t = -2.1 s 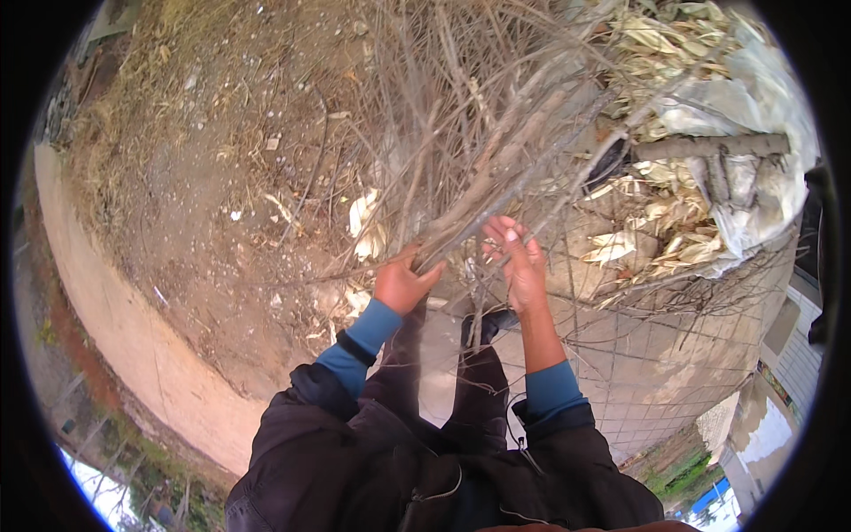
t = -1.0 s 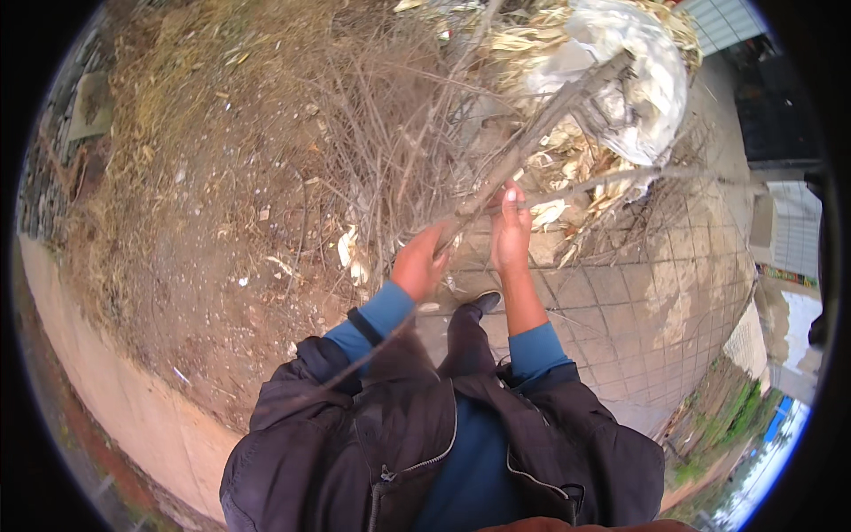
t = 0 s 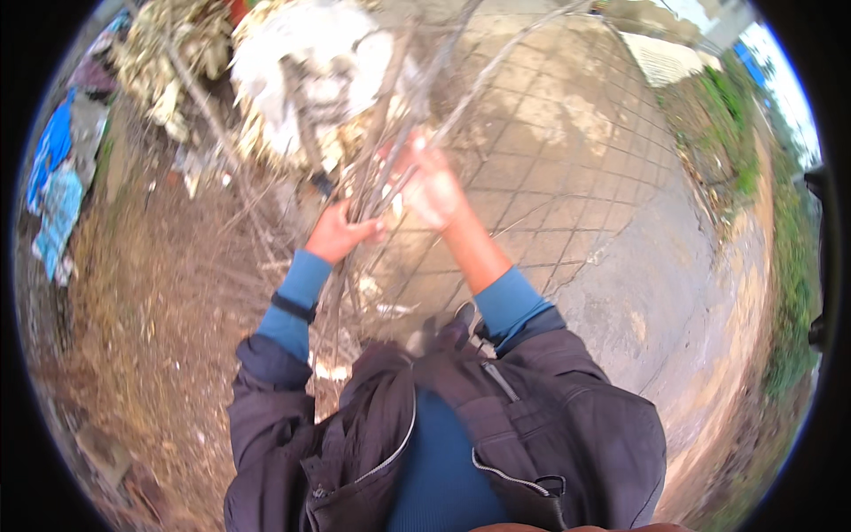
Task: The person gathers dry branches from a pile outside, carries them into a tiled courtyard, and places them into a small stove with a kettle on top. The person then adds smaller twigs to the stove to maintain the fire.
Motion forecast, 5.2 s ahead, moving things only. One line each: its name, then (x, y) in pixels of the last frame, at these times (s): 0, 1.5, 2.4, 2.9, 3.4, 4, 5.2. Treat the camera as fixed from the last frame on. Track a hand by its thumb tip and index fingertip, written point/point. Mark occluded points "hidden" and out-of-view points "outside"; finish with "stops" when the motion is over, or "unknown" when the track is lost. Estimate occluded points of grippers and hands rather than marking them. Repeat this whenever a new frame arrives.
bundle of dry branches: (383, 153) (566, 237) (620, 203) (581, 144) (558, 156) (595, 154) (576, 67)
thin snapped twig: hidden hidden (691, 245) (681, 345) (676, 314) (644, 152) hidden
left hand: (380, 223)/(377, 204) (510, 274)/(501, 264) (599, 240)/(585, 233) (560, 177)/(549, 170) (544, 187)/(531, 180) (594, 176)/(577, 175) (587, 86)/(569, 80)
right hand: (420, 140)/(404, 136) (692, 215)/(674, 222) (695, 235)/(684, 249) (694, 327)/(692, 330) (684, 312)/(679, 311) (642, 186)/(645, 182) (578, 73)/(568, 75)

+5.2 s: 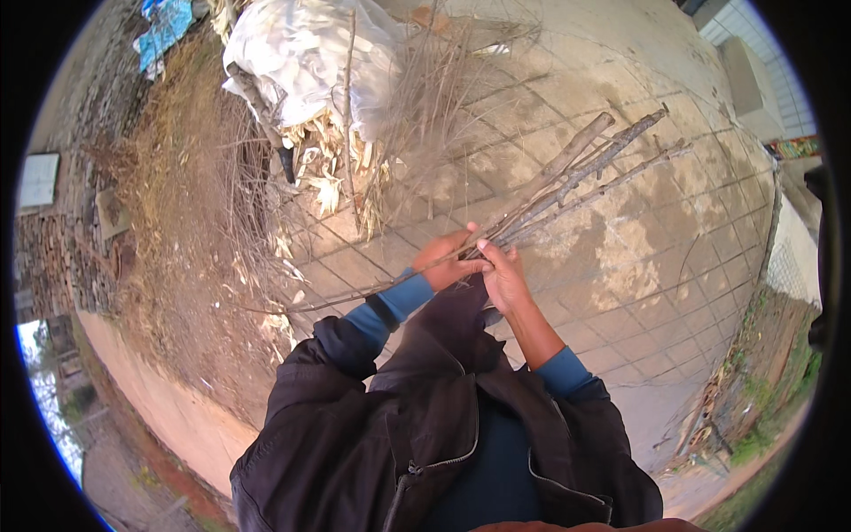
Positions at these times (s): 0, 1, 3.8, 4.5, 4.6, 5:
bundle of dry branches: (519, 223) (553, 136) (528, 124) (503, 120) (496, 123) (475, 111)
bunch of thin dry branches: (432, 93) (432, 93) (432, 93) (432, 93) (442, 76) (437, 82)
left hand: (488, 268)/(482, 234) (451, 277)/(452, 283) (426, 111)/(394, 95) (430, 100)/(402, 98) (428, 99)/(405, 97) (427, 106)/(411, 101)
right hand: (483, 242)/(481, 227) (554, 93)/(554, 98) (521, 119)/(521, 127) (494, 117)/(490, 128) (485, 115)/(489, 130) (480, 96)/(474, 107)

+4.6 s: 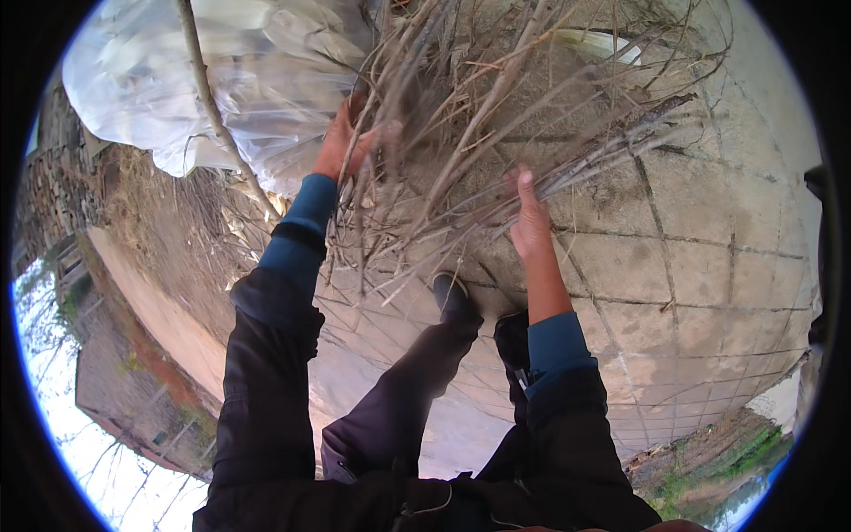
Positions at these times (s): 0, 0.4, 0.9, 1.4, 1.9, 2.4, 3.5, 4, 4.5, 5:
bundle of dry branches: (539, 184) (504, 158) (466, 137) (476, 147) (611, 282) (713, 520) hidden hidden hidden hidden
bunch of thin dry branches: (432, 100) (422, 96) (414, 94) (426, 111) hidden hidden hidden hidden hidden hidden
left hand: (398, 129)/(357, 94) (402, 122)/(375, 94) (407, 118)/(392, 96) (427, 152)/(409, 126) (512, 287)/(474, 167) unknown
right hand: (523, 174)/(522, 178) (527, 138)/(509, 130) (506, 142)/(501, 131) (525, 178)/(515, 161) (638, 352)/(632, 296) outside/(714, 503) unknown

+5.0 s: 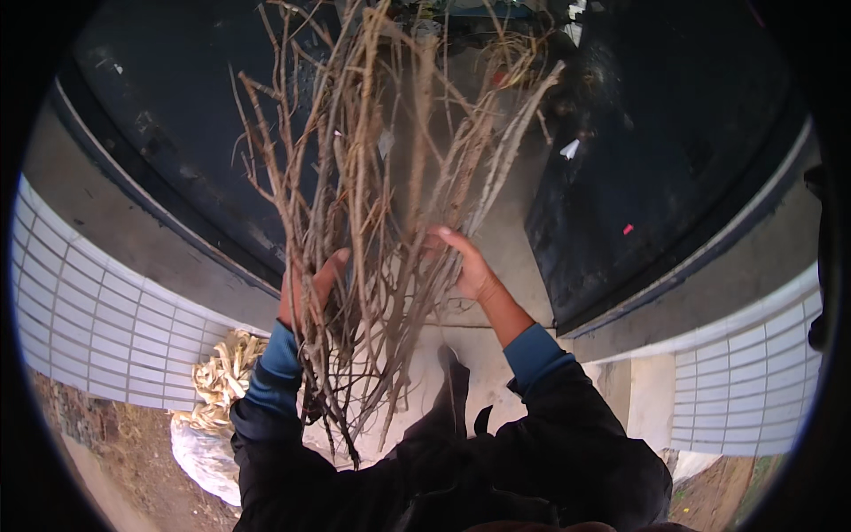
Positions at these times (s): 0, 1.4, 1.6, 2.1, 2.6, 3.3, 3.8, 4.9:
bundle of dry branches: (372, 213) (416, 32) (415, 19) (423, 4) outside outside outside (600, 8)
left hand: (341, 256)/(327, 238) (395, 40)/(387, 38) (395, 27)/(392, 27) (408, 2)/(404, 5) outside outside outside (595, 3)/(597, 5)
right hand: (445, 228)/(425, 225) (446, 18)/(439, 24) (439, 9)/(435, 16) outside/(439, 2) outside outside outside (605, 9)/(607, 12)

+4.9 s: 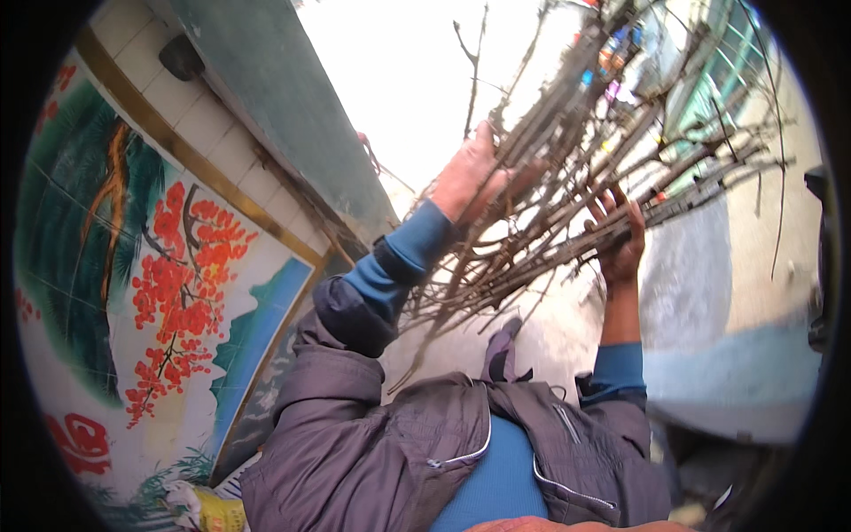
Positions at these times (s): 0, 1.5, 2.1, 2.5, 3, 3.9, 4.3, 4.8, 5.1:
bundle of dry branches: (565, 180) (467, 11) (402, 11) (355, 14) (313, 16) (254, 27) (244, 27) (229, 31) (231, 29)
left hand: (516, 160)/(500, 143) (453, 14)/(439, 11) (391, 15)/(379, 12) (347, 15)/(334, 17) (309, 14)/(299, 18) (247, 29)/(242, 34) (238, 28)/(233, 32) (221, 33)/(218, 36) (225, 29)/(220, 32)
right hand: (639, 207)/(612, 184) (497, 12)/(485, 15) (426, 6)/(417, 12) (374, 6)/(366, 13) (328, 8)/(323, 15) (263, 19)/(260, 26) (253, 20)/(251, 27) (237, 23)/(235, 29) (240, 21)/(239, 25)

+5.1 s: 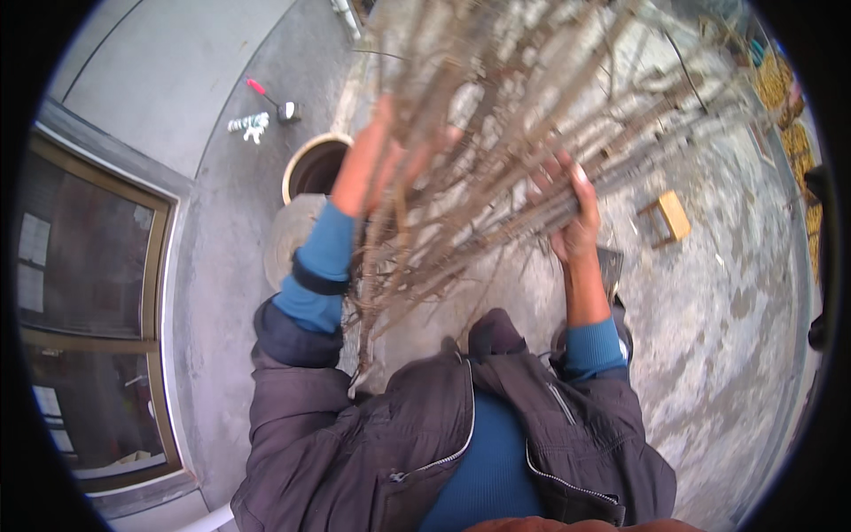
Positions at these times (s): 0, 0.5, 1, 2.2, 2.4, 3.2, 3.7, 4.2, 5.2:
bundle of dry branches: (485, 166) (531, 21) outside outside outside outside outside outside outside
left hand: (441, 140)/(408, 105) outside/(474, 11) outside outside outside outside outside outside outside
right hand: (580, 173)/(554, 151) (571, 46)/(554, 45) outside outside outside outside outside outside outside

